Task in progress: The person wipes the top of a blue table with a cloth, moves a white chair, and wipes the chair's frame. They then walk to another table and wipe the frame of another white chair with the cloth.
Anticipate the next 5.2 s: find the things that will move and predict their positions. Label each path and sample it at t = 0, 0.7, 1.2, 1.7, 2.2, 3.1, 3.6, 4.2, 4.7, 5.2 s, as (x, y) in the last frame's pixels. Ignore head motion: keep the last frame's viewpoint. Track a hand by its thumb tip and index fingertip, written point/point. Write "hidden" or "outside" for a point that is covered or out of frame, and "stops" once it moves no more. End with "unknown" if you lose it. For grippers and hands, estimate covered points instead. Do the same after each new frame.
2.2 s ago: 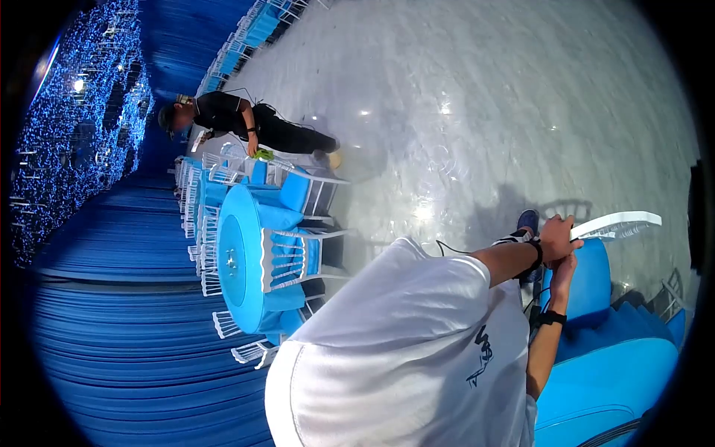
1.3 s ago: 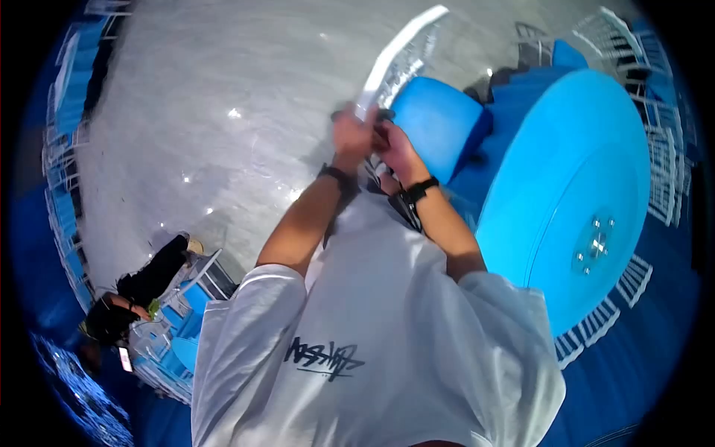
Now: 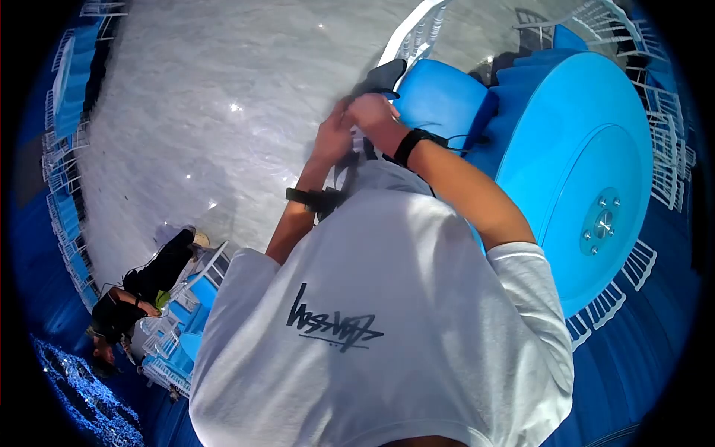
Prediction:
dark grey and blue cloth: (378, 82) (376, 88) (380, 76) (434, 13) outside (376, 35) (265, 29) (205, 39) (72, 97) (81, 71)
left hand: (351, 108)/(347, 96) (341, 103)/(351, 107) (312, 88)/(338, 85) (333, 72)/(353, 70) (285, 192)/(289, 195) (248, 123)/(250, 121) (213, 166)/(218, 169) (201, 180)/(207, 179) (94, 150)/(96, 149) (110, 172)/(113, 169)
right hand: (360, 120)/(362, 122) (376, 123)/(366, 121) (384, 115)/(377, 87) (416, 49)/(422, 24) outside (380, 40)/(380, 32) (328, 59)/(335, 51) (195, 36)/(200, 31) (77, 80)/(73, 78) (141, 5)/(143, 4)

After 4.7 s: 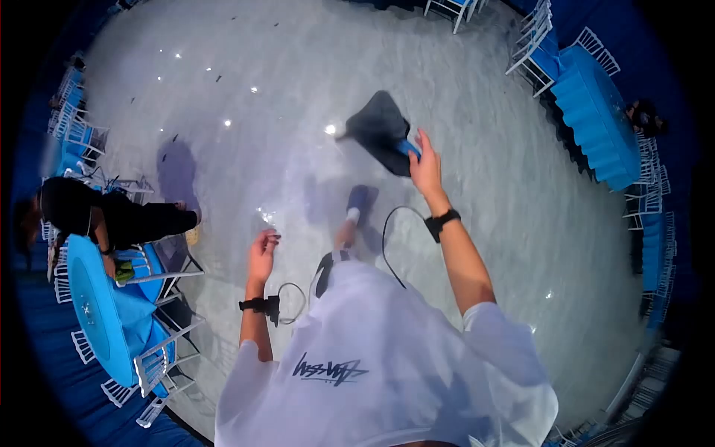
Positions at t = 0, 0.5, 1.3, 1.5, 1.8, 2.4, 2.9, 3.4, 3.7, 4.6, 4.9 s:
dark grey and blue cloth: (380, 131) (420, 86) (451, 54) outside outside outside outside outside outside outside outside
left hand: (274, 241)/(275, 234) (241, 192)/(245, 196) (307, 52)/(299, 47) (313, 49)/(301, 46) (326, 31)/(314, 30) outside outside outside outside outside outside
right hand: (413, 153)/(423, 133) (483, 290)/(482, 296) (457, 52)/(460, 56) outside outside outside outside outside outside outside outside

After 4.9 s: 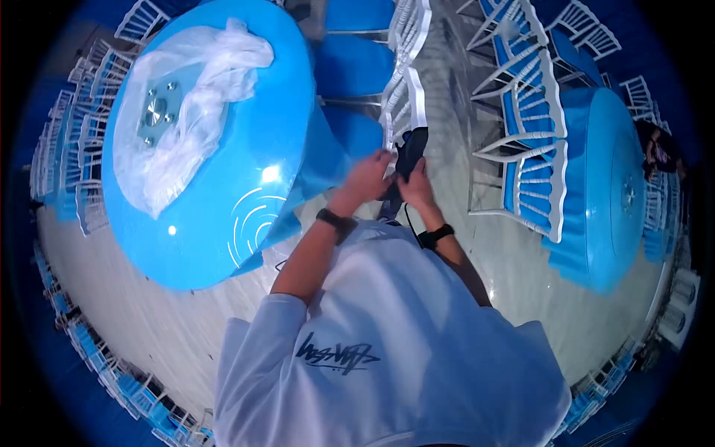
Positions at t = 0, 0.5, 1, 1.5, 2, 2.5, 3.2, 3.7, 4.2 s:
dark grey and blue cloth: (409, 154) (405, 145) (403, 107) (405, 107) (405, 137) (420, 108) (407, 102) (408, 126) (409, 164)
left hand: (390, 175)/(391, 154) (389, 198)/(393, 184) (385, 156)/(387, 145) (363, 149)/(366, 142) (391, 147)/(390, 143) (393, 138)/(393, 130) (386, 146)/(387, 138) (400, 141)/(401, 124) (412, 180)/(409, 170)
right hand: (402, 170)/(428, 153) (409, 134)/(432, 119) (402, 79)/(417, 80) (405, 87)/(422, 83) (401, 154)/(417, 133) (408, 135)/(418, 105) (405, 82)/(410, 62) (407, 141)/(419, 110) (390, 186)/(404, 170)

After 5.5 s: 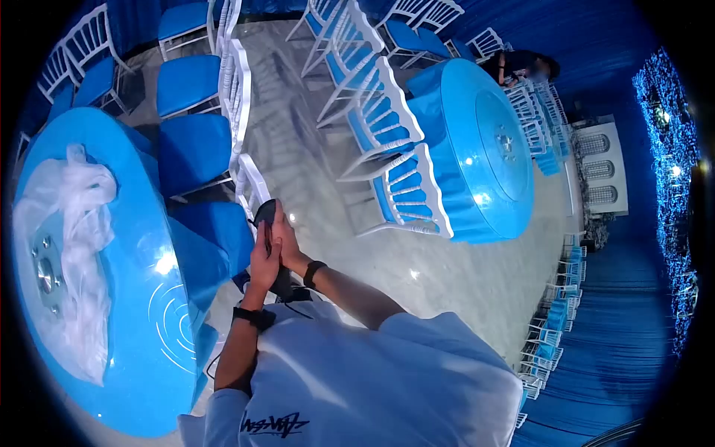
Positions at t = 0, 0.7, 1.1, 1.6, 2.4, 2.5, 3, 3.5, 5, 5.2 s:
dark grey and blue cloth: (266, 217) (257, 189) (256, 192) (253, 186) (242, 164) (241, 164) (246, 181) (242, 169) (247, 165) (245, 162)
left hand: (278, 237)/(262, 220) (263, 194)/(252, 185) (251, 169)/(243, 161) (250, 159)/(240, 153) (245, 181)/(232, 166) (248, 195)/(233, 177) (282, 208)/(256, 195) (271, 201)/(246, 188) (278, 185)/(249, 176) (250, 187)/(255, 167)
right hand: (267, 228)/(282, 199) (254, 182)/(259, 177) (245, 164)/(253, 154) (245, 164)/(249, 168) (246, 169)/(252, 134) (246, 168)/(252, 133) (237, 165)/(252, 149) (231, 155)/(229, 159) (244, 173)/(251, 173) (242, 187)/(250, 170)

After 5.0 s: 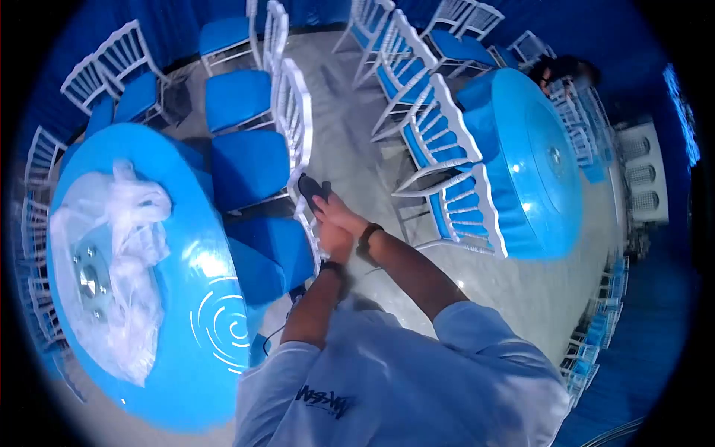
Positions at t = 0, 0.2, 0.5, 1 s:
dark grey and blue cloth: (313, 191) (314, 192) (315, 203) (314, 225)
left hand: (347, 215)/(318, 204) (317, 213)/(322, 194) (316, 222)/(342, 201) (321, 239)/(338, 218)
right hand: (311, 200)/(316, 198) (312, 216)/(319, 199) (316, 225)/(340, 199) (320, 238)/(338, 217)

